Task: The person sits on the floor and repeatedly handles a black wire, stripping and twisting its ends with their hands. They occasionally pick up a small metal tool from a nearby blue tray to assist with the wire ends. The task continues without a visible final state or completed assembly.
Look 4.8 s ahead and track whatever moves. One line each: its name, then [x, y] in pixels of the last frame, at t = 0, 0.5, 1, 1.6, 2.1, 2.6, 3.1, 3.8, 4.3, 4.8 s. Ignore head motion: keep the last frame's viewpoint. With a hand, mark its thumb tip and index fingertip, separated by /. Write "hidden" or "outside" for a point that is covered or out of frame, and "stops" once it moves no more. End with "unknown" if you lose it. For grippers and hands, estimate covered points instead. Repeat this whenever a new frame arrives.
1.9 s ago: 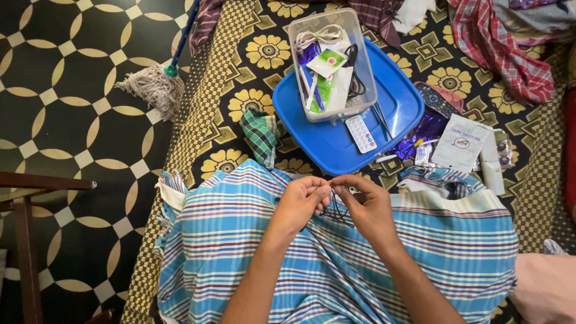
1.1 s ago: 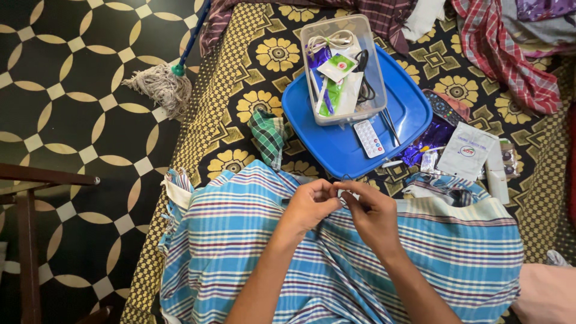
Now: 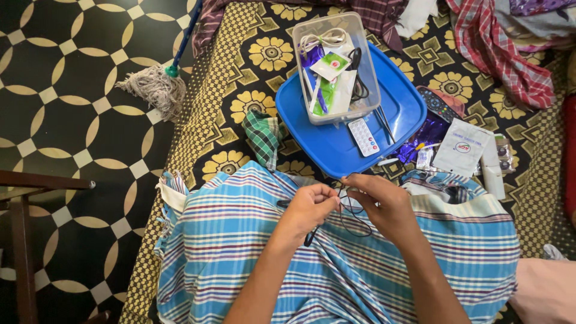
thin black wire: [344, 207] [336, 201] [334, 199] [339, 205] [339, 200] [337, 200] [331, 210] [325, 209] [342, 201] [339, 197]
left hand: [337, 199]/[337, 199] [331, 195]/[331, 193] [331, 197]/[331, 197] [336, 200]/[335, 198] [338, 201]/[337, 202] [336, 204]/[334, 206] [329, 192]/[332, 196] [331, 194]/[330, 194] [341, 198]/[339, 199] [328, 210]/[327, 206]
right hand: [350, 194]/[347, 179] [338, 215]/[344, 197] [341, 201]/[337, 192] [341, 196]/[341, 209] [343, 198]/[343, 194] [340, 204]/[338, 193] [339, 198]/[339, 190] [338, 205]/[332, 183] [336, 202]/[330, 182] [345, 182]/[345, 168]

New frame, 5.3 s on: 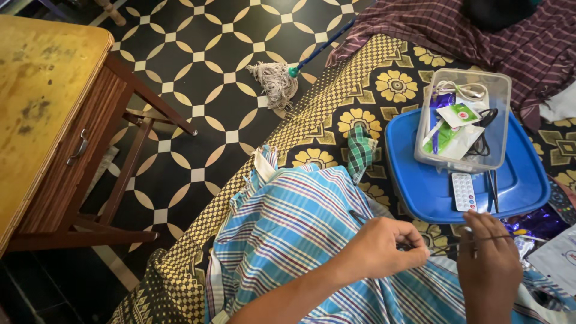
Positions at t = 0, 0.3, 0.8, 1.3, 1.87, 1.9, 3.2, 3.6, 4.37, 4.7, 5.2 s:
thin black wire: [441, 246] [447, 246] [457, 241] [436, 234] [388, 222] [387, 222] [379, 217] [380, 214] [378, 218] [384, 213] [370, 208]
left hand: [428, 255]/[422, 251] [438, 250]/[431, 248] [440, 234]/[437, 238] [427, 223]/[426, 226] [384, 198]/[381, 203] [383, 199]/[380, 203] [355, 187]/[353, 192] [349, 186]/[348, 191] [341, 183]/[340, 189] [334, 178]/[335, 183] [307, 167]/[308, 170]
right hand: [458, 227]/[468, 213] [453, 244]/[481, 209] [481, 247]/[539, 217] [490, 246]/[532, 215] [469, 240]/[495, 208] [464, 240]/[496, 206] [469, 237]/[495, 213] [485, 239]/[492, 233] [536, 250]/[537, 238] [551, 230]/outside outside

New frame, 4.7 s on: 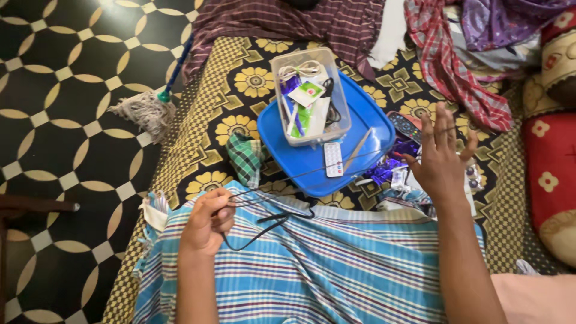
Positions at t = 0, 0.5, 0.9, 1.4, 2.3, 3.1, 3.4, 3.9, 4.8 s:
thin black wire: [279, 207] [273, 206] [287, 218] [290, 226] [299, 220] [304, 220] [305, 213] [281, 220] [298, 218]
left hand: [221, 197]/[226, 201] [192, 198]/[196, 200] [258, 206]/[256, 207] [284, 209]/[281, 215] [295, 213]/[295, 215] [301, 219]/[297, 213] [300, 216]/[299, 215] [255, 202]/[257, 206] [280, 210]/[278, 212]
right hand: [405, 157]/[426, 116] [440, 162]/[452, 153] [433, 170]/[452, 155] [292, 226]/[299, 209] [305, 213]/[303, 220] [305, 213]/[306, 211] [315, 205]/[315, 197] [363, 209]/[358, 203] [361, 182]/[363, 161]

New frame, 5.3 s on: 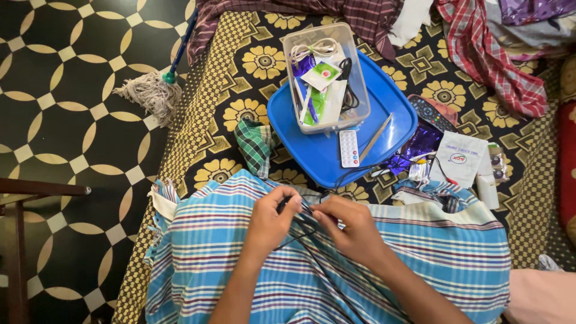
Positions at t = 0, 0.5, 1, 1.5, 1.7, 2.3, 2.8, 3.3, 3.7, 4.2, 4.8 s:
thin black wire: [308, 214] [307, 216] [310, 219] [309, 217] [308, 212] [298, 206] [295, 215] [304, 220] [306, 216] [306, 211] [289, 204]
left hand: [300, 199]/[300, 201] [299, 205]/[304, 206] [308, 209]/[309, 214] [300, 209]/[298, 210] [292, 208]/[290, 208] [272, 198]/[270, 202] [287, 199]/[286, 205] [297, 205]/[297, 208] [306, 215]/[302, 211] [301, 202]/[296, 199] [250, 195]/[249, 194]
right hand: [316, 217]/[315, 209] [314, 217]/[306, 187] [316, 221]/[312, 176] [348, 198]/[349, 154] [378, 192]/[385, 138] [430, 172]/[451, 137] [306, 215]/[297, 198] [304, 203]/[304, 215] [309, 200]/[311, 215] [313, 197]/[312, 198] [432, 173]/[446, 148]

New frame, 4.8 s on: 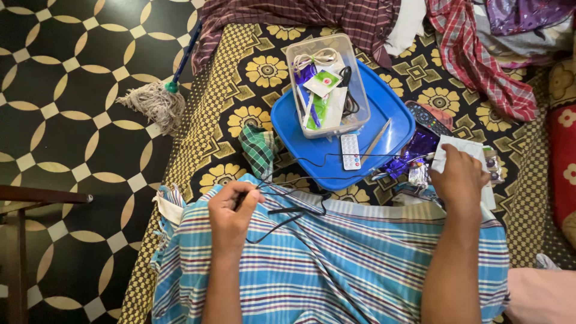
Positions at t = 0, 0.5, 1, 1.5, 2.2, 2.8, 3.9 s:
thin black wire: [292, 202] [307, 216] [307, 215] [305, 220] [304, 221] [310, 215] [309, 189]
left hand: [255, 193]/[255, 192] [307, 210]/[301, 206] [305, 204]/[299, 201] [302, 213]/[299, 210] [305, 210]/[303, 210] [307, 210]/[304, 214] [320, 183]/[317, 186]
right hand: [431, 172]/[445, 148] [312, 208]/[313, 193] [315, 205]/[311, 198] [309, 214]/[306, 205] [307, 212]/[306, 201] [316, 214]/[309, 175] [477, 132]/[471, 126]

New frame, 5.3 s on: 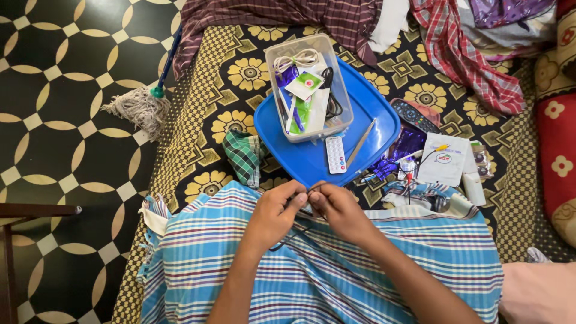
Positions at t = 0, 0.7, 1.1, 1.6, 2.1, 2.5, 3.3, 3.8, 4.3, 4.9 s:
thin black wire: [304, 209] [299, 212] [288, 210] [279, 212] [300, 219] [301, 209] [296, 218] [284, 214] [276, 205] [295, 215]
left hand: [305, 197]/[304, 196] [293, 198]/[292, 202] [262, 200]/[262, 204] [240, 198]/[242, 202] [294, 206]/[289, 209] [302, 197]/[299, 196] [301, 204]/[300, 209] [263, 190]/[263, 191] [220, 180]/[225, 182] [298, 198]/[297, 202]
right hand: [311, 195]/[311, 202] [329, 187]/[336, 187] [406, 153]/[413, 150] [444, 166]/[447, 153] [348, 180]/[353, 160] [310, 202]/[311, 196] [307, 207]/[297, 191] [357, 198]/[351, 189] [452, 189]/[468, 173] [305, 220]/[304, 205]

